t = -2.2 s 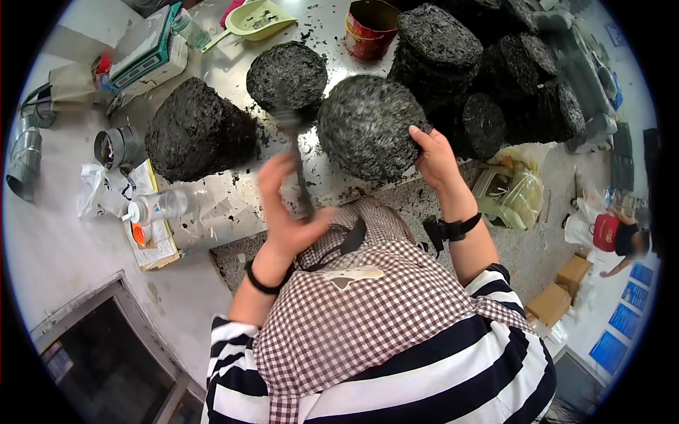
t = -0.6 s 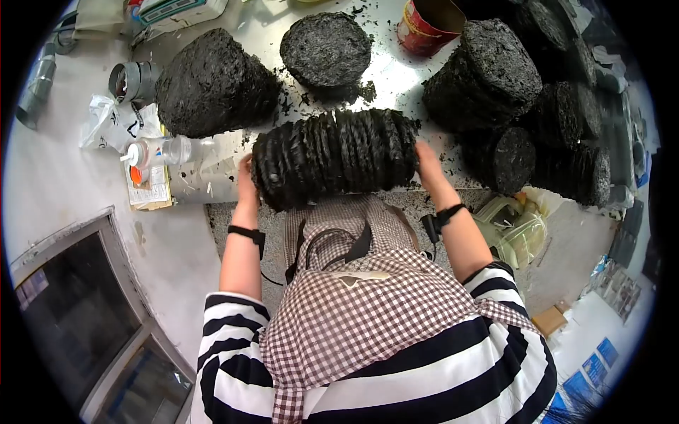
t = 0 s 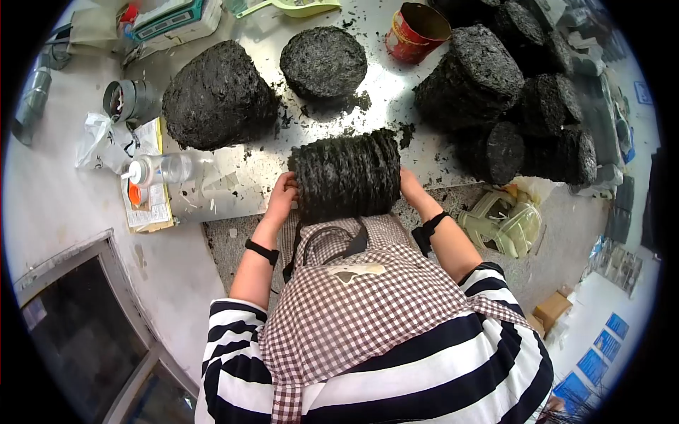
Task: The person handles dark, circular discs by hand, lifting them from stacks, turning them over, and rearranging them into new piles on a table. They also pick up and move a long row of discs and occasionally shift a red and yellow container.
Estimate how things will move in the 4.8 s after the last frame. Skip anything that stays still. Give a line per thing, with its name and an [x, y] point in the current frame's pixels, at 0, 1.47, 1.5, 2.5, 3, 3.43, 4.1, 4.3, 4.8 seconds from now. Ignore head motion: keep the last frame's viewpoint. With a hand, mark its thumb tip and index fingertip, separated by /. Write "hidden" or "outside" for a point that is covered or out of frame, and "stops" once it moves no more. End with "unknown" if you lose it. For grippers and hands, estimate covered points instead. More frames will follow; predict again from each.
stack of dark seaweed discs: [346, 176] [397, 142] [397, 141] [420, 83] [435, 75] stops
short stack of dark seaweed discs: [324, 67] [328, 67] [328, 67] [328, 157] [346, 147] [352, 148] [313, 160] [303, 167] [292, 174]
left hand: [295, 189]/[294, 174] [358, 49]/[341, 26] [357, 52]/[338, 31] [314, 134]/[296, 116] [326, 144]/[304, 142] [328, 151]/[309, 132] [285, 170]/[275, 164] [281, 184]/[264, 173] [272, 194]/[250, 185]
right hand: [391, 165]/[384, 166] [403, 177]/[400, 138] [404, 176]/[401, 137] [428, 122]/[431, 72] [475, 106]/[454, 67] [425, 132]/[436, 98] [315, 207]/[314, 152] [315, 168]/[318, 124] [390, 25]/[396, 23]

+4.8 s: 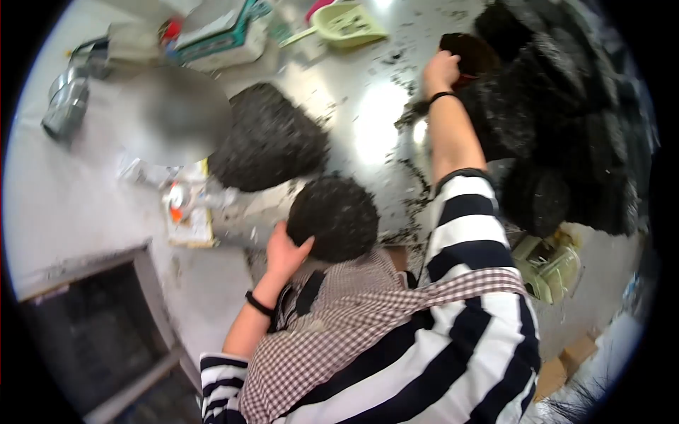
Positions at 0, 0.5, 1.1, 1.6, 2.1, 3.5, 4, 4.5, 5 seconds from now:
red and yellow container: [469, 58] [360, 115] stops
short stack of dark seaweed discs: [332, 219] [327, 214] [336, 216] [329, 219] [347, 212] [343, 211] [343, 211] [351, 208] [358, 218]
dark seaweed disc: hidden hidden hidden hidden hidden hidden hidden [351, 206] [485, 195]
left hand: [310, 239]/[290, 227] [295, 219]/[293, 217] [305, 214]/[310, 199] [293, 212]/[302, 197] [329, 218]/[308, 191] [326, 198]/[317, 188] [325, 219]/[307, 194] [319, 222]/[312, 202] [349, 219]/[344, 202]
right hand: [438, 59]/[443, 57] [349, 208]/[352, 165] [382, 226]/[383, 211] [359, 239]/[343, 222] [358, 257]/[362, 214] [348, 239]/[355, 206] [362, 246]/[374, 206] [360, 242]/[355, 221] [502, 245]/[503, 236]

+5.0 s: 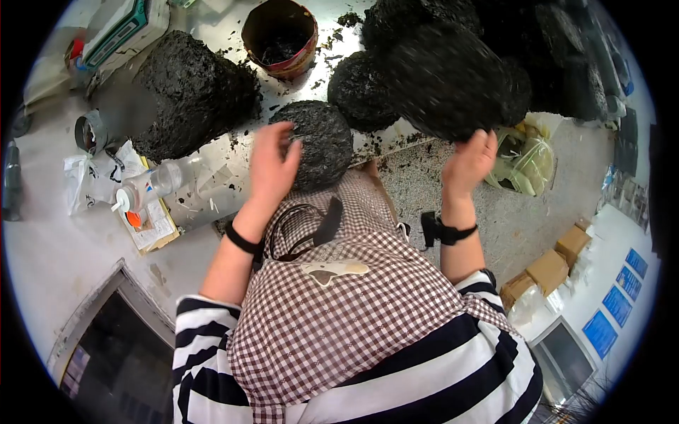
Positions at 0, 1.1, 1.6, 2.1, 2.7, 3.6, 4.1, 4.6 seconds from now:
dark seaweed disc: [446, 82] [464, 137] [427, 86] hidden hidden hidden hidden hidden
left hand: [301, 144]/[290, 127] [387, 58]/[383, 56] [309, 54]/[309, 50] [262, 140]/[266, 135] [258, 147]/[258, 140] [294, 152]/[262, 130] [262, 141]/[266, 135] [271, 148]/[264, 141]
right hand: [480, 130]/[478, 120] [493, 163]/[492, 163] [443, 127]/[445, 109] [322, 181]/[305, 146] [319, 182]/[308, 143] [403, 104]/[418, 96] [332, 179]/[322, 138] [428, 96]/[423, 90]

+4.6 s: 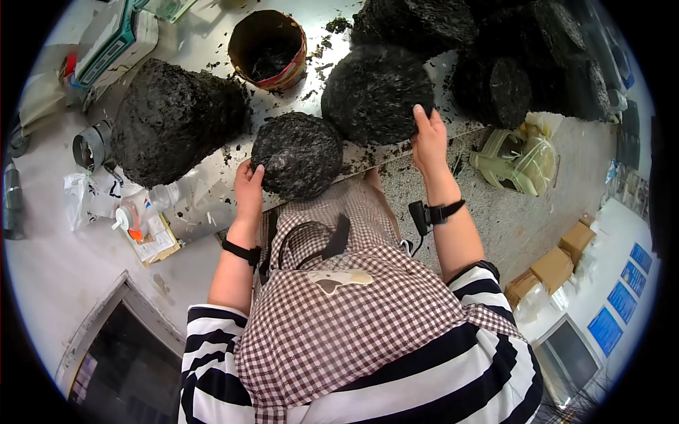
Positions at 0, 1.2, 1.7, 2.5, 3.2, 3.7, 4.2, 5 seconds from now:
left hand: [261, 165]/[254, 157] [249, 162]/[253, 154] [283, 170]/[261, 156] [285, 160]/[274, 147] [331, 159]/[332, 142] [273, 143]/[303, 135] [288, 168]/[261, 151] [270, 161]/[263, 151]
right hand: [418, 106]/[413, 99] [341, 198]/[322, 154] [321, 199]/[310, 152] [392, 129]/[385, 122] [366, 154]/[374, 123] [361, 164]/[354, 141] [324, 204]/[304, 158] [307, 186]/[305, 153]

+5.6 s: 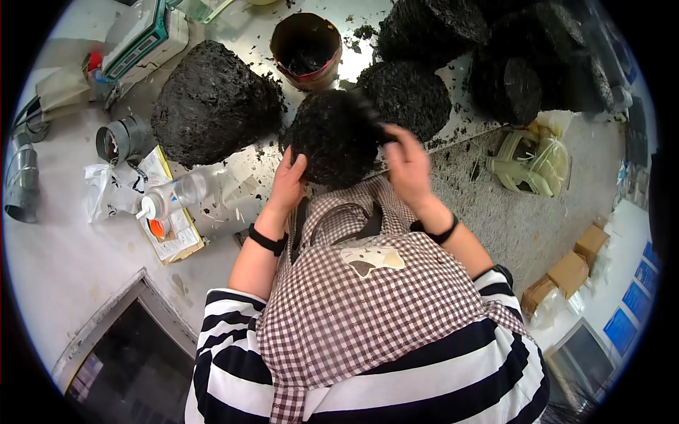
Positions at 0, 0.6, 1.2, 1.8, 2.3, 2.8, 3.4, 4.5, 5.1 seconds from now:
short stack of dark seaweed discs: [332, 140] [340, 139] hidden hidden [321, 145] [319, 144] [318, 148] [324, 138] hidden
left hand: [301, 152]/[307, 135] [301, 152]/[319, 138] [287, 149]/[304, 134] [286, 149]/[306, 136] [279, 151]/[297, 141] [286, 156]/[293, 158] [295, 161]/[306, 152] [301, 151]/[320, 140] [440, 137]/[452, 87]
right hand: [386, 148]/[385, 128] [358, 179]/[367, 125] [436, 114]/[435, 101] [440, 117]/[439, 110] [429, 122]/[433, 112] [329, 179]/[322, 138] [368, 163]/[357, 140] [455, 106]/[453, 106] [444, 112]/[421, 87]

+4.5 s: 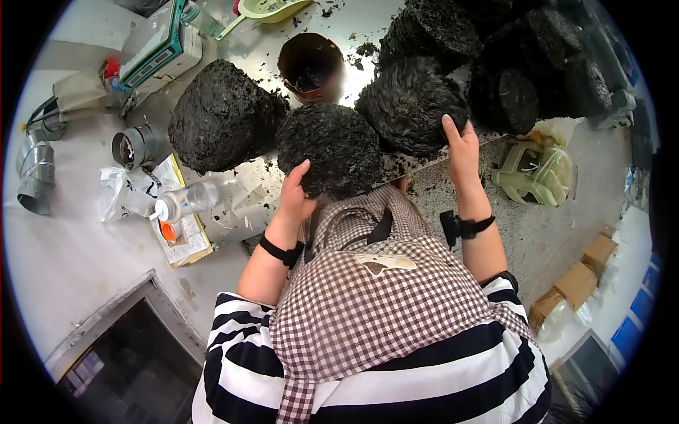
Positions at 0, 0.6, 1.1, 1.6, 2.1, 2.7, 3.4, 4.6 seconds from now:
pile of dark seaweed discs: [410, 108] [410, 108] [410, 108] [410, 108] [384, 131] [347, 156] [351, 158] [458, 59]
left hand: [307, 161]/[324, 151] [431, 146]/[438, 98] [337, 68]/[358, 59] [435, 145]/[441, 119] [364, 130]/[355, 121] [289, 167]/[289, 164] [299, 160]/[310, 154] [457, 106]/[458, 71]
right hand: [448, 117]/[448, 117] [436, 122]/[415, 100] [480, 145]/[471, 141] [473, 138]/[464, 137] [433, 118]/[414, 120] [406, 125]/[391, 131] [411, 133]/[396, 133] [454, 101]/[439, 96]

